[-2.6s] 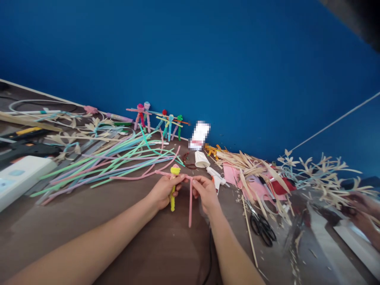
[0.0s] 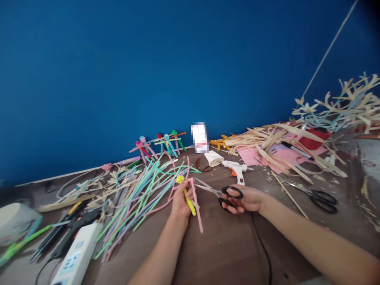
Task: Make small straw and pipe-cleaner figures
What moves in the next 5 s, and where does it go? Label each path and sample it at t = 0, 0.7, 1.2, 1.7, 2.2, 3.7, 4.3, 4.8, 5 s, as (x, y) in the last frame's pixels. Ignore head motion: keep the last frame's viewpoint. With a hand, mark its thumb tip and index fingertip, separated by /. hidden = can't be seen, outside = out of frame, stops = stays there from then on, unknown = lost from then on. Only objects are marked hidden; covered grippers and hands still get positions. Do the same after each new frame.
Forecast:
small black-handled scissors: (218, 193) (213, 191) (215, 192) (212, 191) (213, 189) (251, 169) stops
short pink pipe-cleaner piece: (197, 207) (209, 214) (218, 201) (215, 191) (224, 181) hidden hidden (205, 201) (205, 201)
left hand: (189, 180)/(190, 181) (197, 184)/(194, 186) (196, 184)/(194, 186) (196, 183)/(194, 185) (195, 180)/(194, 181) (196, 180)/(196, 180) (195, 180)/(195, 181) (192, 181)/(194, 179) (197, 182)/(198, 181)
right hand: (228, 190)/(225, 199) (221, 189)/(218, 202) (221, 190)/(218, 202) (216, 193)/(217, 202) (215, 188)/(219, 197) (238, 170)/(243, 176) (244, 176)/(246, 181) (217, 186)/(213, 183) (204, 176)/(206, 183)

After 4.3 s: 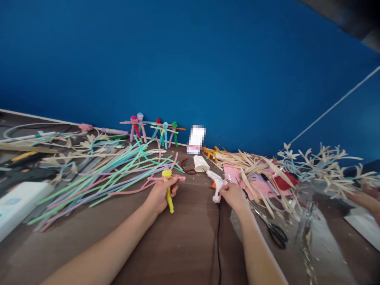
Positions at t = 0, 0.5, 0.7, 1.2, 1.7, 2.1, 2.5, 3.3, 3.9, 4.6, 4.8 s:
yellow and pink pipe-cleaner figure: (168, 184) (166, 184) (169, 187) (172, 188) (170, 186) (172, 188) (176, 187) (175, 186) (174, 186) (184, 180) (182, 179)
left hand: (179, 177)/(178, 178) (177, 176)/(179, 176) (181, 180)/(182, 180) (184, 183)/(184, 184) (181, 181)/(181, 181) (183, 183)/(183, 183) (183, 181)/(186, 184) (182, 180)/(185, 186) (181, 184)/(184, 186) (186, 183)/(186, 190) (181, 179)/(185, 188)
right hand: (222, 190)/(223, 196) (196, 190)/(193, 187) (190, 176)/(188, 184) (188, 184)/(187, 190) (185, 189)/(184, 187) (188, 185)/(186, 190) (194, 180)/(191, 184) (194, 181)/(190, 183) (193, 184)/(189, 179) (195, 180)/(192, 176) (189, 182)/(186, 174)

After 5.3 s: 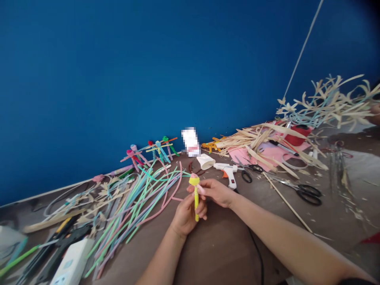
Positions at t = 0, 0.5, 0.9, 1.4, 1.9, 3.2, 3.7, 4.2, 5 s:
yellow and pink pipe-cleaner figure: (195, 190) (192, 187) (187, 186) (186, 187) (195, 191) (196, 194) (194, 195) (197, 192) (195, 191)
left hand: (196, 191)/(203, 199) (193, 189)/(197, 184) (190, 188)/(191, 182) (187, 187)/(190, 192) (197, 191)/(200, 193) (194, 191)/(201, 197) (194, 191)/(196, 200) (197, 191)/(198, 192) (196, 189)/(199, 192)
right hand: (197, 190)/(193, 193) (195, 187)/(192, 189) (196, 194)/(187, 185) (199, 183)/(194, 176) (197, 188)/(196, 184) (198, 186)/(195, 188) (196, 188)/(191, 184) (198, 185)/(197, 182) (200, 187)/(199, 189)

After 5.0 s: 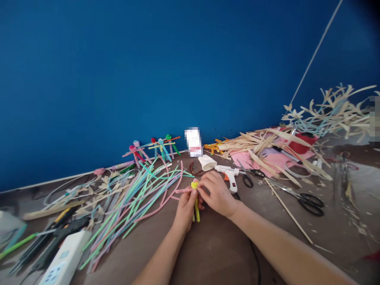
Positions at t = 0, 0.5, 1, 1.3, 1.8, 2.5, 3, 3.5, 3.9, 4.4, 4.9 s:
right hand: (200, 187)/(199, 189) (200, 187)/(197, 187) (198, 190)/(192, 188) (197, 190)/(193, 190) (196, 192)/(190, 191) (199, 188)/(197, 190) (200, 187)/(200, 190) (197, 192)/(194, 185) stops

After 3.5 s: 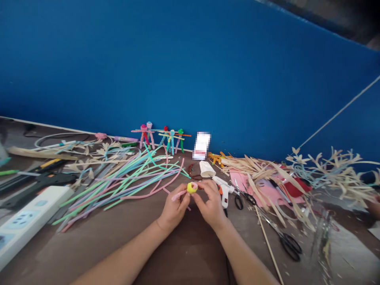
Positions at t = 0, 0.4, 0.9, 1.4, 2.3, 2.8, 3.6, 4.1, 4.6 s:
left hand: (191, 193)/(196, 191) (191, 194)/(196, 192) (191, 190)/(192, 195) (191, 191)/(193, 195) (197, 199)/(196, 203) (195, 197)/(195, 198) (189, 184)/(189, 186) (192, 189)/(188, 189) (188, 184)/(191, 185)
right hand: (195, 193)/(195, 186) (197, 193)/(194, 188) (197, 191)/(194, 187) (196, 191)/(193, 187) (204, 193)/(194, 189) (196, 195)/(192, 187) (199, 192)/(198, 178) (199, 192)/(197, 179) (197, 187)/(196, 181)

